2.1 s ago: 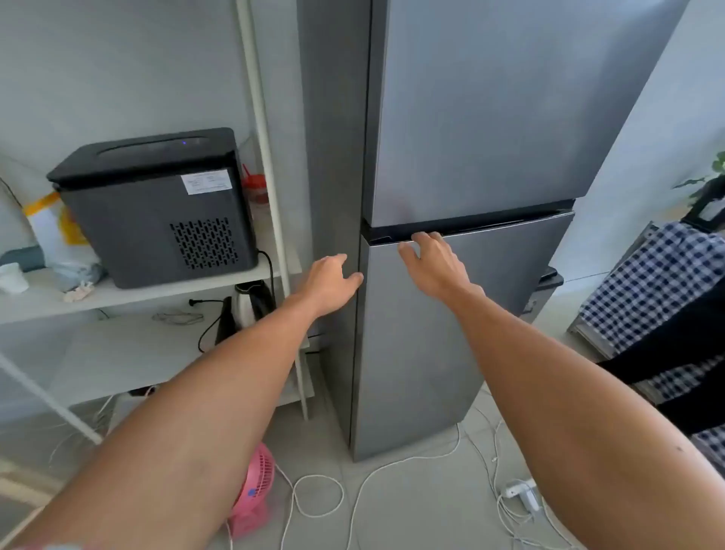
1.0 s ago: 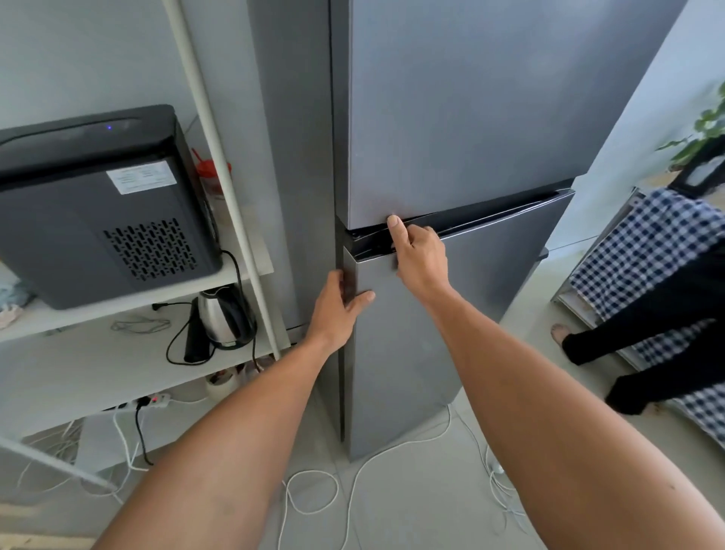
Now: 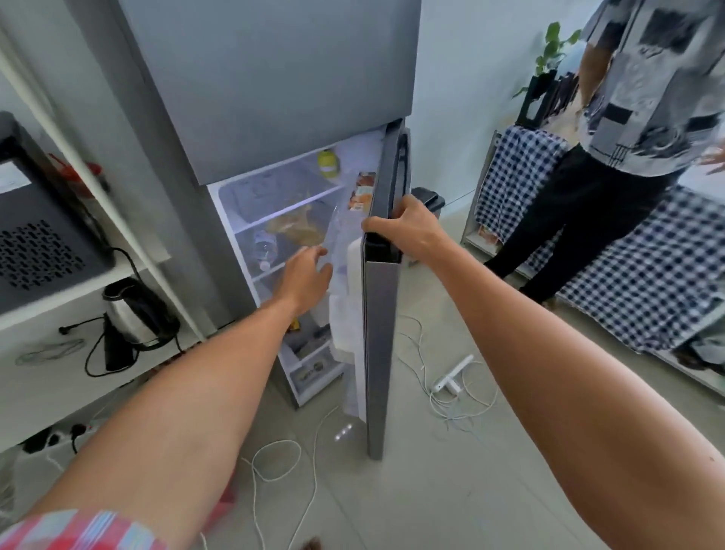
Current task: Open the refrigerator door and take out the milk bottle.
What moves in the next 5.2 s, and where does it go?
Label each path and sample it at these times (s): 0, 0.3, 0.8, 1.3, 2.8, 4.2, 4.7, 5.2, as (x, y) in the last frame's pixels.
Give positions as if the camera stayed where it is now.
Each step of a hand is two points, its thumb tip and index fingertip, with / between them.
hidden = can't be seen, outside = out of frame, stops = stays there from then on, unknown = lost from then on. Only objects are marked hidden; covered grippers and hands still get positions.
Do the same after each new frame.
grey lower refrigerator door: (379, 301) (430, 289) (450, 273) (448, 259) (456, 282) (255, 253) (264, 243) (264, 243)
white plastic milk bottle: hidden (401, 320) (401, 320) (466, 304) (412, 304) (175, 270) (170, 268) (195, 259)
blue bottle cap: hidden hidden hidden (472, 270) (410, 247) (139, 206) (129, 200) (158, 189)
left hand: (330, 264)/(326, 255) (408, 275)/(395, 267) (473, 282)/(477, 259) (449, 294)/(451, 306) (390, 257)/(402, 285) (129, 229)/(140, 254) (122, 225)/(122, 250) (143, 209)/(148, 238)
right hand: (364, 222)/(389, 223) (460, 221)/(468, 223) (564, 212)/(563, 210) (559, 206)/(561, 208) (528, 220)/(534, 232) (238, 224)/(234, 198) (222, 239)/(226, 224) (230, 259)/(212, 281)

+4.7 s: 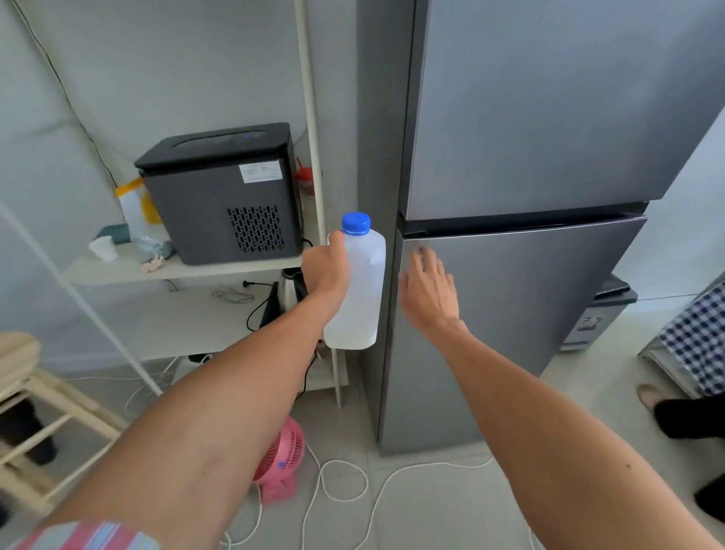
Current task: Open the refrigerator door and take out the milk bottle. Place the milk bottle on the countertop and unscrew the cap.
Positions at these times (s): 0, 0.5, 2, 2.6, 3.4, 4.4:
white plastic milk bottle: (356, 286) (379, 287) outside hidden hidden hidden
blue bottle cap: (356, 222) (381, 219) outside hidden hidden hidden
left hand: (338, 238)/(330, 259) (362, 232)/(355, 259) outside unknown
right hand: (405, 274)/(412, 260) (404, 296)/(380, 308) outside unknown

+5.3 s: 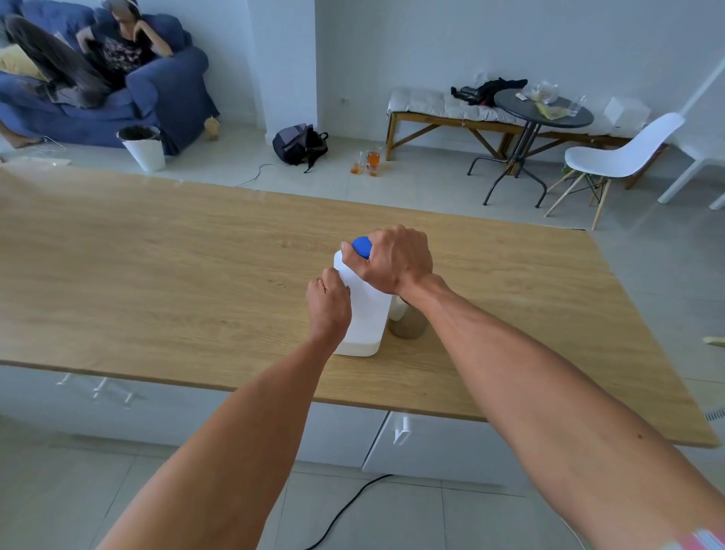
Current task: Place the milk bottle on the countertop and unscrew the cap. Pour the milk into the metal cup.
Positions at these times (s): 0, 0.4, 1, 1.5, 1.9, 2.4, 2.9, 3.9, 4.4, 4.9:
white plastic milk bottle: (362, 303) (363, 304) (364, 305) (366, 303) (365, 301) (365, 301) (365, 300) (365, 300) (352, 303) (347, 315)
blue bottle cap: (364, 246) (365, 247) (364, 248) (388, 213) (419, 287) (411, 353) stops
left hand: (331, 280)/(334, 294) (331, 281)/(333, 294) (333, 277)/(352, 295) (329, 281)/(340, 294) (333, 279)/(338, 295) (334, 278)/(343, 294) (333, 279)/(350, 297) (342, 259)/(333, 290) (366, 242)/(353, 261) (372, 261)/(361, 277)
right hand: (346, 243)/(384, 262) (349, 245)/(386, 255) (347, 261)/(355, 229) (373, 220)/(384, 206) (403, 299)/(421, 284) (403, 358)/(410, 345) (437, 326)/(439, 324) (426, 317)/(415, 317) stops

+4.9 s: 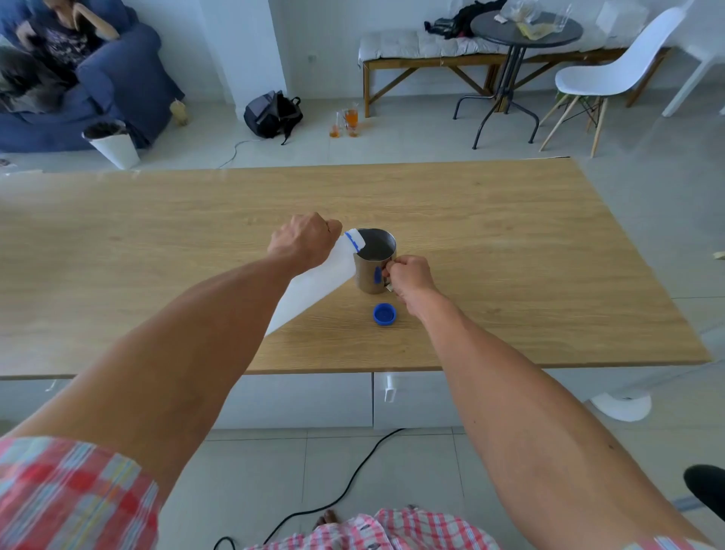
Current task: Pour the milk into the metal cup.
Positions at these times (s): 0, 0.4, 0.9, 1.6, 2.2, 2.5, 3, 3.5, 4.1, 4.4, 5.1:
white plastic milk bottle: (306, 284) (306, 280) (298, 278) (298, 273) stops
left hand: (324, 224)/(314, 242) (333, 223)/(322, 243) (335, 221)/(326, 239) (337, 221)/(330, 238) stops

